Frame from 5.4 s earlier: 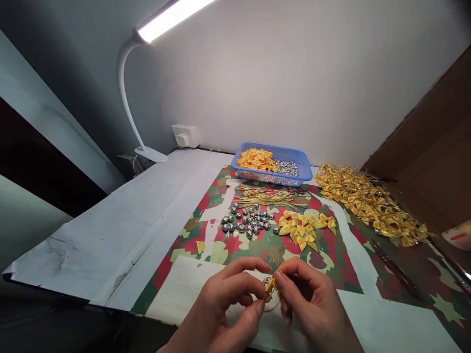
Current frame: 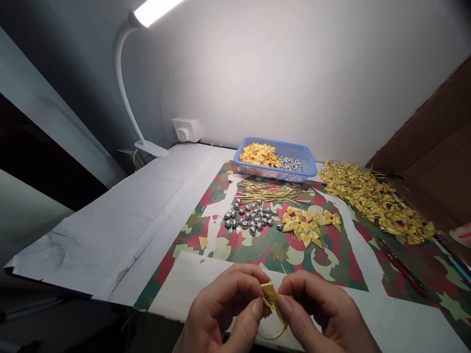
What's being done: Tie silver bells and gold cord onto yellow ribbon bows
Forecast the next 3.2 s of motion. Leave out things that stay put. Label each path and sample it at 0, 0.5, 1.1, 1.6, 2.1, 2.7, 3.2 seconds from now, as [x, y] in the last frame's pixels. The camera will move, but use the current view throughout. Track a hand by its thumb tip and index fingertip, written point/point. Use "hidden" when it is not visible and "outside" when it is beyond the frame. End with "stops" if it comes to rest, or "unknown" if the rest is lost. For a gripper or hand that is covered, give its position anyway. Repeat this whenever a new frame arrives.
yellow ribbon bow with silver bell and gold cord loop: hidden [268, 300] [270, 296] [268, 295] [267, 292] [264, 292] [259, 289]
needle with pale yellow thread: hidden hidden [289, 305] hidden hidden hidden [288, 280]

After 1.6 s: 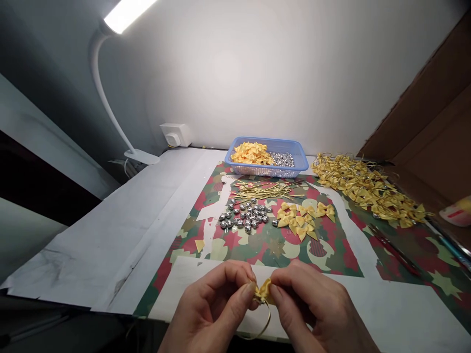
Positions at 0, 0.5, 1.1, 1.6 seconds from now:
yellow ribbon bow with silver bell and gold cord loop: [262, 292] [261, 290] [258, 289] [253, 287]
left hand: [255, 280]/[255, 302] [253, 283]/[253, 283] [265, 290]/[264, 296] [256, 285]/[250, 295]
right hand: [275, 284]/[270, 304] [271, 281]/[278, 309] [274, 284]/[277, 308] [291, 266]/[286, 292]

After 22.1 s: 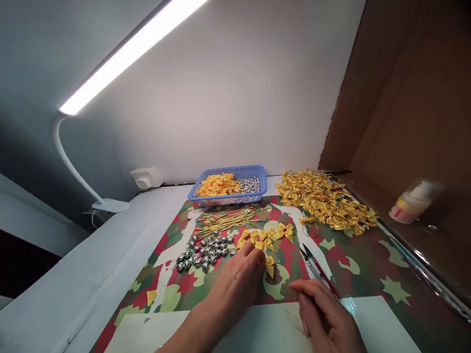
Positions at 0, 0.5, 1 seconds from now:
yellow ribbon bow: [266, 263] [237, 330] [209, 342]
needle with pale yellow thread: [300, 312] [265, 317] [229, 323]
left hand: [258, 260]/[263, 272] [231, 330]/[233, 317] [197, 333]/[201, 339]
right hand: [301, 291]/[287, 291] [241, 314]/[247, 340] [226, 321]/[233, 307]

